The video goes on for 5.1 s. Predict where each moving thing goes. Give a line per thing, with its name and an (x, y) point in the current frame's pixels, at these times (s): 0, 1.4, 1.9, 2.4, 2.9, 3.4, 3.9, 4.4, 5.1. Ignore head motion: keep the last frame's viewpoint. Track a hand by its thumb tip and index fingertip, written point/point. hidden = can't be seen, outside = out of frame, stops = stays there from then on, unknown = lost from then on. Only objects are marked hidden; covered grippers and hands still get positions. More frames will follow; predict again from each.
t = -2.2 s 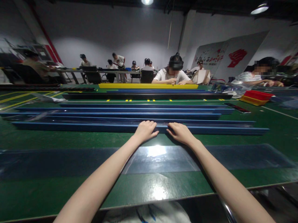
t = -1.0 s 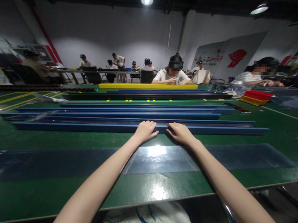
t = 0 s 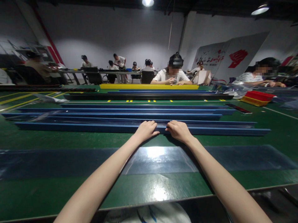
long blue plastic channel: (143, 128) (152, 127) (153, 127) (159, 127) (163, 128) stops
right hand: (166, 128)/(168, 130) (172, 129)/(175, 129) (166, 128)/(170, 129) (172, 128)/(175, 129) (175, 128)/(178, 129) (170, 131)/(171, 129) (171, 131)/(170, 128) stops

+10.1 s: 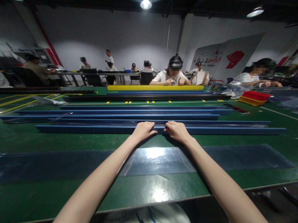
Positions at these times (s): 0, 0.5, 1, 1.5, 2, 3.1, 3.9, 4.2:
long blue plastic channel: (161, 129) (171, 129) (174, 129) (173, 129) (173, 129) (180, 129) stops
right hand: (165, 129)/(167, 130) (174, 128)/(176, 130) (175, 129)/(177, 130) (165, 130)/(168, 129) (165, 130)/(168, 129) (171, 128)/(174, 130) (169, 130)/(173, 129) (168, 130)/(172, 129)

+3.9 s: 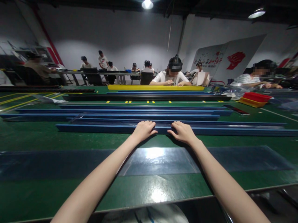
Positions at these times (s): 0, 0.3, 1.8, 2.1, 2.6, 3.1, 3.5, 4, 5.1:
right hand: (169, 130)/(172, 129) (168, 130)/(172, 130) (168, 130)/(172, 130) (168, 130)/(172, 130) (168, 130)/(172, 130) (168, 130)/(172, 130) (168, 130)/(172, 130) (168, 130)/(173, 130) (167, 131)/(166, 128)

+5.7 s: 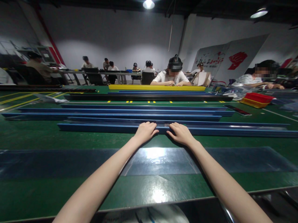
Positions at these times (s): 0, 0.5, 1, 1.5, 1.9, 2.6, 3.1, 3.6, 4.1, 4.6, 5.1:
long blue plastic channel: (183, 129) (183, 129) (182, 130) (182, 130) (182, 130) (183, 130) (183, 130) (184, 129) (184, 129) (184, 130) (192, 130)
left hand: (158, 131)/(155, 128) (158, 131)/(156, 128) (158, 131)/(156, 128) (158, 131)/(156, 128) (158, 131)/(156, 128) (158, 131)/(156, 128) (158, 131)/(155, 128) (154, 130)/(152, 128) (148, 131)/(147, 128) (150, 131)/(149, 128) (151, 131)/(150, 129)
right hand: (168, 131)/(169, 130) (168, 132)/(169, 130) (168, 132)/(169, 129) (168, 132)/(169, 129) (168, 131)/(169, 129) (168, 131)/(169, 130) (167, 131)/(169, 130) (163, 130)/(166, 129) (161, 130)/(164, 130) (164, 129)/(167, 130) (171, 130)/(174, 130)

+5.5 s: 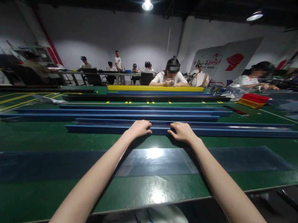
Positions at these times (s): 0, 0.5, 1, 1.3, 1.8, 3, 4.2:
right hand: (168, 130)/(171, 130) (166, 132)/(165, 129) (166, 133)/(164, 129) (165, 132)/(163, 129) (164, 132)/(163, 128) (165, 132)/(163, 126) (165, 132)/(165, 129)

